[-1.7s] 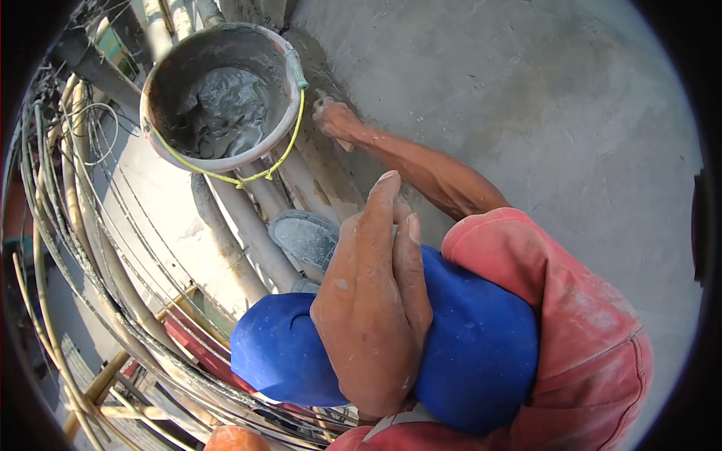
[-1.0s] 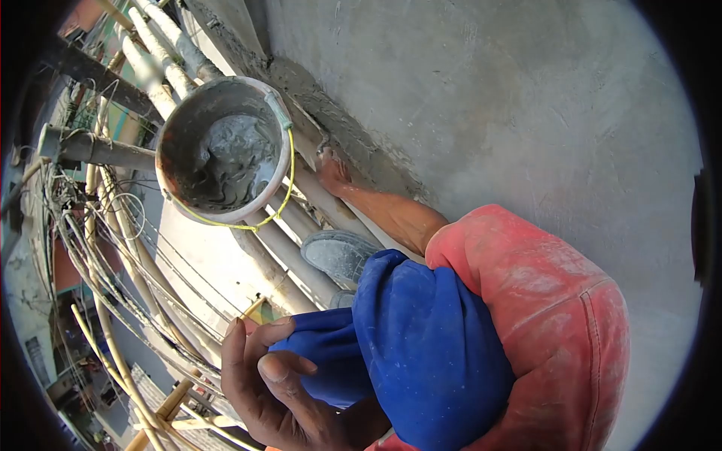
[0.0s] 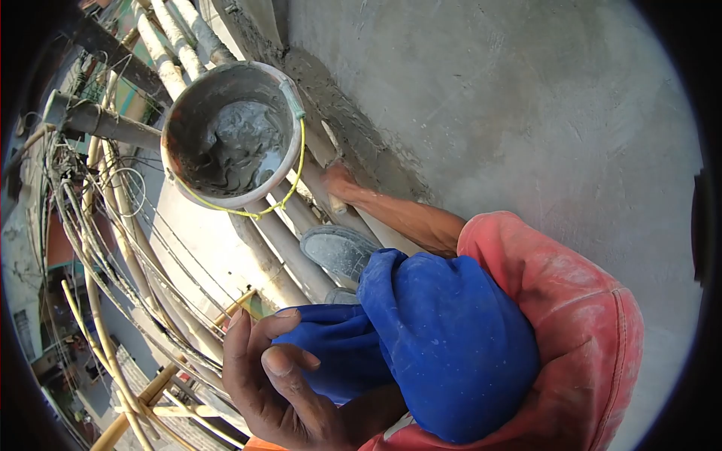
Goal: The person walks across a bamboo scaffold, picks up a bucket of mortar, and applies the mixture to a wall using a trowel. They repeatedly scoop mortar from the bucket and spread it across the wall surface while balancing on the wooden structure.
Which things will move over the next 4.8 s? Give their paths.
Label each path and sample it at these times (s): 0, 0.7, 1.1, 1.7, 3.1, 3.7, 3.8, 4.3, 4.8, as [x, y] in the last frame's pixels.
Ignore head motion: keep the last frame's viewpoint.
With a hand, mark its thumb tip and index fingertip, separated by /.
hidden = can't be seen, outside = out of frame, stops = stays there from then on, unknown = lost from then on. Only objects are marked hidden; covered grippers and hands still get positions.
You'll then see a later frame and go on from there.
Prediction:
metal trowel with wooden handle: [336, 152] [332, 151] [341, 156] [328, 143] [340, 153] [344, 159] [346, 157] [353, 162] [360, 186]
left hand: [269, 355]/[231, 314] [274, 348]/[233, 310] [276, 348]/[239, 306] [273, 346]/[238, 306] [272, 350]/[238, 307] [273, 339]/[235, 301] [270, 341]/[235, 302] [269, 357]/[230, 314] [250, 362]/[216, 321]
right hand: [323, 175]/[330, 171] [325, 169]/[334, 164] [333, 173]/[341, 167] [321, 153]/[328, 154] [331, 169]/[343, 163] [335, 174]/[346, 167] [336, 175]/[347, 169] [344, 180]/[355, 177] [352, 200]/[365, 196]

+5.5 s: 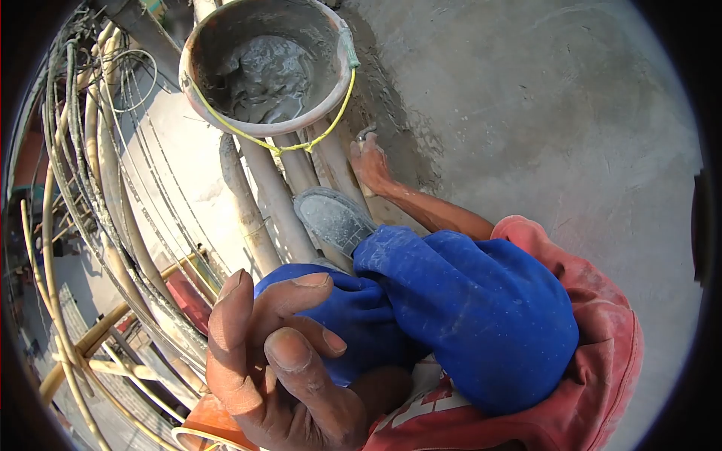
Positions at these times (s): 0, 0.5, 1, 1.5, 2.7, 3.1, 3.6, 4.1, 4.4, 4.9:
metal trowel with wooden handle: [365, 129] [364, 126] [359, 126] [363, 138] [353, 105] [352, 87] [344, 63] outside [307, 49] [251, 54]
left hand: [275, 337]/[223, 273] [281, 324]/[230, 261] [285, 302]/[228, 249] [295, 300]/[240, 247] [299, 301]/[235, 244] [300, 298]/[239, 241] [305, 303]/[244, 237] [305, 266]/[268, 219] [278, 256]/[246, 220] [297, 239]/[264, 206]
right hand: [354, 148]/[367, 142] [348, 140]/[362, 137] [347, 142]/[352, 144] [349, 153]/[358, 153] [344, 123]/[346, 127] [344, 103]/[348, 102] [330, 87]/[334, 90] [385, 22]/[389, 28] [346, 44]/[343, 40] [285, 52]/[285, 48]

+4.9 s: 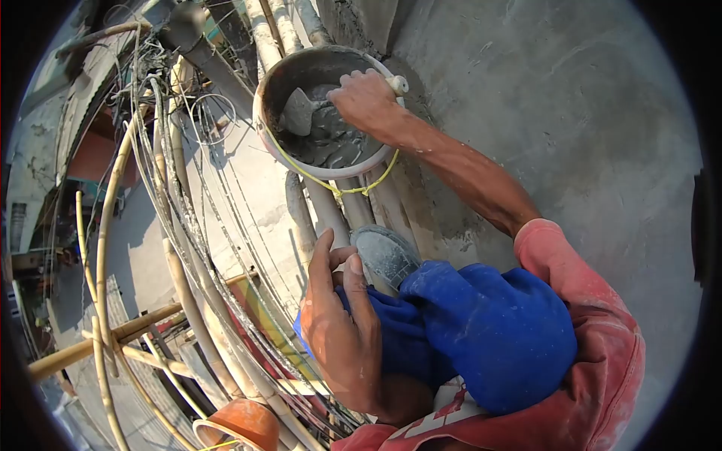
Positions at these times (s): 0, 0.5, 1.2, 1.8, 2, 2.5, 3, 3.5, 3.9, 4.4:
mortar bucket with yellow handle: [327, 114] [327, 114] [327, 114] [327, 114] [327, 114] [327, 114] [327, 114] [327, 114] [327, 114] [318, 82]
metal trowel with wooden handle: [316, 107] [439, 86] [394, 115] [399, 101] [398, 95] [370, 80] [319, 103] [353, 106] stops
left hand: [351, 262]/[329, 237] [356, 257]/[331, 232] [358, 253]/[327, 232] [357, 257]/[332, 233] [363, 252]/[331, 230] [356, 256]/[332, 230] [347, 232]/[327, 211] [369, 209]/[356, 208] [374, 280]/[365, 277] outside
right hand: [344, 107]/[345, 103] [423, 113]/[431, 110] [388, 129]/[390, 136] [393, 114]/[398, 118] [395, 103]/[400, 111] [406, 87]/[409, 78] [332, 88]/[336, 86] [345, 118]/[349, 111] [366, 186]/[367, 170] [327, 41]/[347, 45]

